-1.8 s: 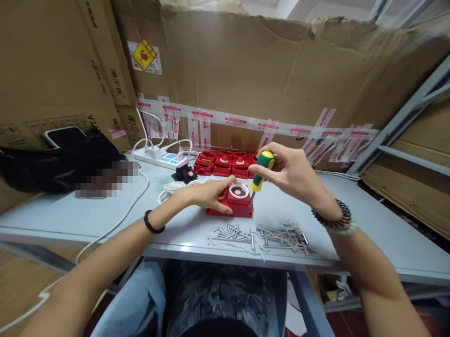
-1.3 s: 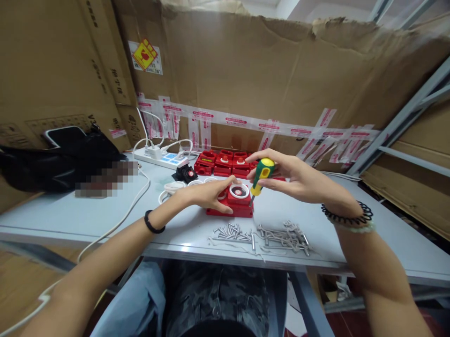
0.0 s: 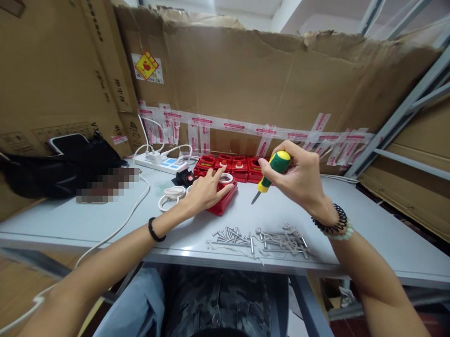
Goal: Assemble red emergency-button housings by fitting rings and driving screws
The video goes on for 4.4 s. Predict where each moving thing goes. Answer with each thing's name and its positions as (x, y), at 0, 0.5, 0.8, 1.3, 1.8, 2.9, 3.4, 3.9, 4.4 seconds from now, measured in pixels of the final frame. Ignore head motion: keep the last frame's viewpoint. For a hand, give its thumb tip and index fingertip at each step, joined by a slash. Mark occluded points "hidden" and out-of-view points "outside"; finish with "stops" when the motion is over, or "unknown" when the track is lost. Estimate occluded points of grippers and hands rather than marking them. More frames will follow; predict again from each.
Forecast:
green and yellow screwdriver: (271, 175) (262, 185) (267, 188) (260, 193) (255, 194) (264, 188) (275, 176) stops
red button housing with white ring: (221, 195) (223, 196) (229, 199) (231, 203) stops
silver screw: hidden hidden hidden hidden hidden (237, 227) (244, 204) (246, 198) (247, 198)
left hand: (232, 184)/(225, 171) (227, 185)/(232, 169) (233, 189)/(234, 174) (232, 204)/(237, 181) (231, 206)/(233, 184) stops
right hand: (260, 162)/(276, 166) (252, 175)/(265, 177) (259, 176)/(270, 178) (255, 177)/(263, 180) (250, 182)/(257, 184) (260, 171)/(268, 176) (275, 159)/(282, 165) stops

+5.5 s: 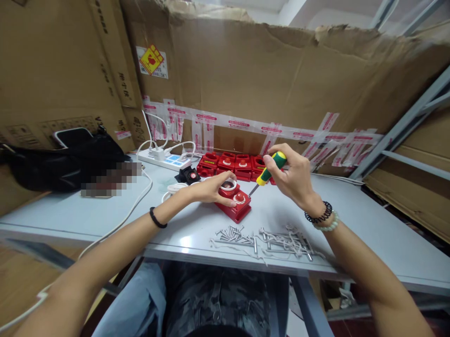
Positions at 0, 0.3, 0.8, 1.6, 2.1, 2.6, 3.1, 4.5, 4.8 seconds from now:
green and yellow screwdriver: (269, 172) (255, 169) (255, 167) (256, 166) (257, 170) (258, 168) (259, 170) (260, 171) (263, 171)
right hand: (266, 157)/(268, 157) (245, 151)/(250, 155) (251, 153)/(248, 145) (253, 156)/(249, 148) (250, 153)/(252, 153) (253, 162)/(253, 149) (253, 171)/(251, 157) (258, 171)/(250, 157) (257, 163)/(266, 162)

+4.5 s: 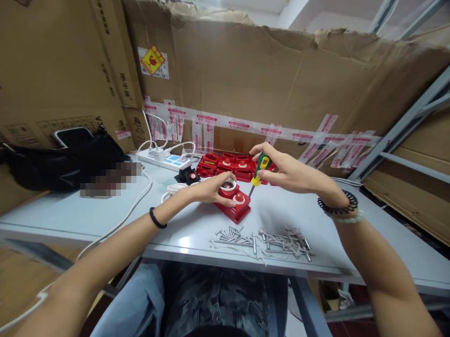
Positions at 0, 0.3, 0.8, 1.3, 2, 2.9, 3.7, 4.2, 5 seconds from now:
green and yellow screwdriver: (260, 172) (263, 172) (256, 171) (259, 172) (257, 170) (263, 195) (272, 186) (271, 182) (271, 180)
silver screw: hidden hidden hidden hidden hidden (242, 228) (242, 224) (237, 212) (236, 210)
right hand: (259, 172)/(251, 158) (258, 164)/(266, 163) (252, 163)/(241, 152) (259, 153)/(263, 158) (247, 163)/(267, 167) (257, 183)/(264, 189) (266, 171)/(273, 182) (270, 165)/(275, 175) (271, 164)/(276, 173)

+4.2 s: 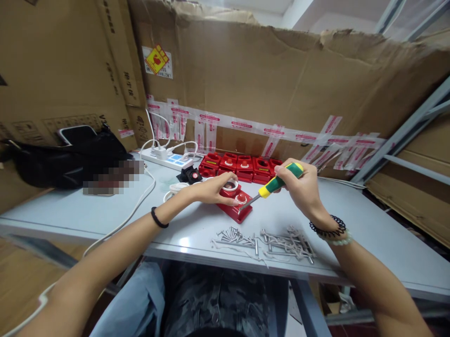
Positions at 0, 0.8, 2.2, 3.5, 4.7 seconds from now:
green and yellow screwdriver: (275, 183) (275, 181) (246, 178) stops
right hand: (274, 166)/(279, 176) (275, 165)/(280, 174) (230, 163)/(232, 163) (242, 164)/(245, 158) (244, 168)/(242, 159)

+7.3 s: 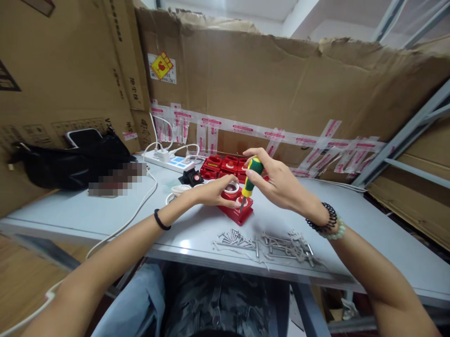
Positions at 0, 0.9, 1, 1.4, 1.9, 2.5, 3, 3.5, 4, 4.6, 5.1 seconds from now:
green and yellow screwdriver: (250, 181) (252, 184) (254, 183) (249, 181) (252, 185) (255, 179) (309, 184) (282, 227) (290, 219) (275, 189) (287, 186)
metal pin with white string: hidden hidden hidden hidden hidden hidden hidden hidden (279, 222) (276, 208) (283, 214)
right hand: (249, 170)/(243, 156) (256, 187)/(249, 174) (249, 185)/(255, 176) (240, 161)/(253, 168) (248, 184)/(249, 174) (247, 164)/(258, 170) (295, 171)/(303, 170) (280, 237)/(278, 239) (289, 229)/(290, 229) (274, 193)/(274, 193) (280, 190)/(289, 193)

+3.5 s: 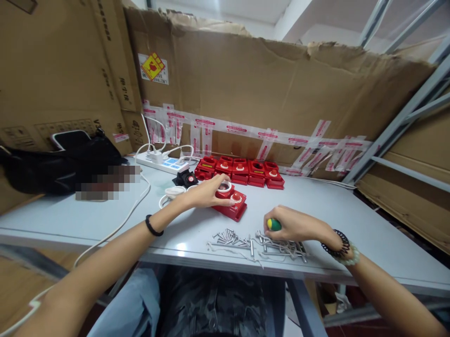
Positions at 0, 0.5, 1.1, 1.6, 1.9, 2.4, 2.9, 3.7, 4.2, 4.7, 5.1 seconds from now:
green and yellow screwdriver: (275, 225) (282, 217) (268, 188) (279, 184) (279, 188) (275, 197) (274, 202) (300, 181) (284, 184) (283, 184) (275, 189)
metal pin with white string: hidden (272, 220) (270, 206) (276, 212) (279, 212) (282, 214) (285, 217) (280, 219) stops
left hand: (231, 203)/(231, 183) (232, 203)/(231, 184) (233, 203)/(232, 183) (233, 203)/(231, 184) (233, 203)/(232, 184) (233, 204)/(231, 183) (231, 204)/(231, 183) (231, 208)/(233, 179) (223, 204)/(237, 189) (237, 205)/(233, 190) (225, 213)/(240, 182)
right hand: (273, 234)/(271, 237) (282, 226)/(283, 227) (268, 192)/(267, 192) (273, 189)/(282, 191) (276, 193)/(280, 194) (277, 203)/(269, 199) (275, 210)/(276, 210) (276, 173)/(282, 174) (264, 185)/(266, 185) (264, 185)/(264, 186) (263, 193)/(261, 193)

